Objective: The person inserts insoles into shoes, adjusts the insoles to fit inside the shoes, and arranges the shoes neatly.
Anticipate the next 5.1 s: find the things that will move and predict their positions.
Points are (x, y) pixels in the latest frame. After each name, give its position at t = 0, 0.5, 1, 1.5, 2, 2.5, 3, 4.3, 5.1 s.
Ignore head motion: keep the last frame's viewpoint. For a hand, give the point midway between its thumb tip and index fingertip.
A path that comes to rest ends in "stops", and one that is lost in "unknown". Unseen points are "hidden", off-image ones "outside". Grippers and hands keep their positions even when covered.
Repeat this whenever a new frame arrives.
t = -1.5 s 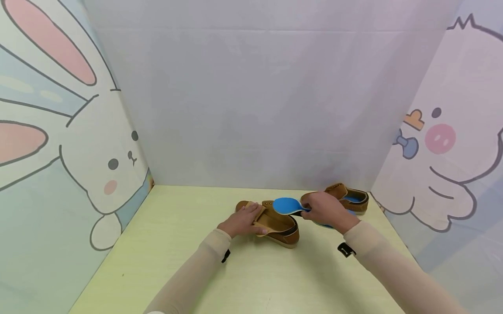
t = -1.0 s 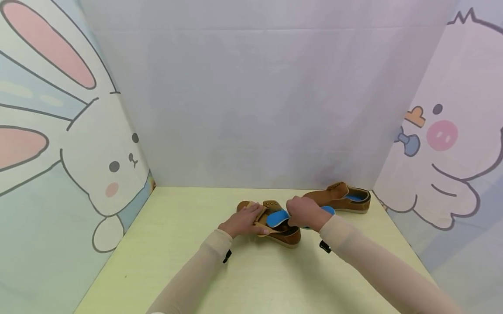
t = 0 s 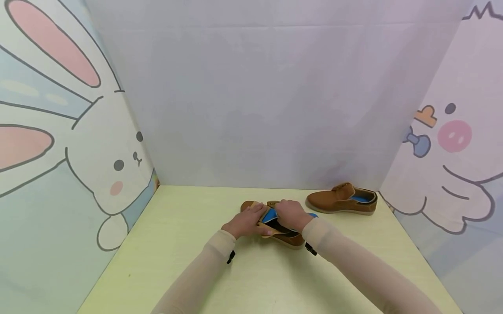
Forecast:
blue insole: (284, 216) (283, 219) (282, 219) (281, 219) (281, 219) (279, 219) (276, 220) (276, 220) (270, 220)
right hand: (279, 219) (271, 220) (267, 218) (267, 217) (266, 217) (266, 222) (266, 222) (269, 223) (274, 231)

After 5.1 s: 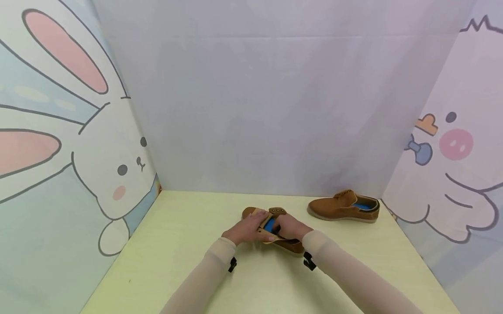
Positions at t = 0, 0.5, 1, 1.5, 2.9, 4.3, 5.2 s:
right hand: (277, 238) (285, 234) (286, 233) (287, 234) (285, 235) (289, 239) (282, 240)

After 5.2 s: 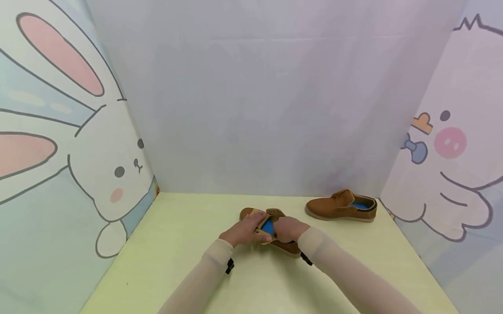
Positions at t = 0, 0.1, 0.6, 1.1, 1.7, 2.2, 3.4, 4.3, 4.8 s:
blue insole: (270, 228) (269, 228) (269, 228) (275, 230) (277, 231) stops
right hand: (279, 240) (279, 241) (277, 236) (284, 219) (287, 220) (286, 220) (275, 224) (270, 222) (277, 217)

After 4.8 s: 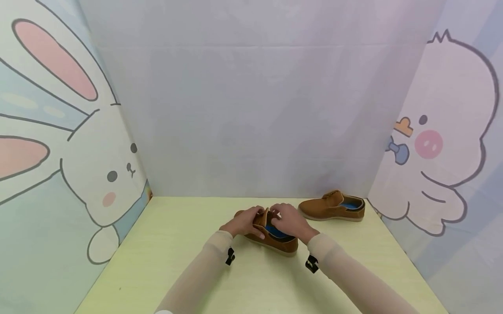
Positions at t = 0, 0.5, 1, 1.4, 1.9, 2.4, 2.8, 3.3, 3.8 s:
brown leather shoe: (266, 232) (266, 232) (264, 232) (266, 231) (284, 226) (317, 225) (338, 233) stops
left hand: (266, 227) (256, 225) (236, 225) (233, 228) (235, 232) stops
right hand: (271, 218) (271, 227) (271, 231) (272, 230) (293, 224) (327, 221) (350, 229) (354, 229) (355, 229)

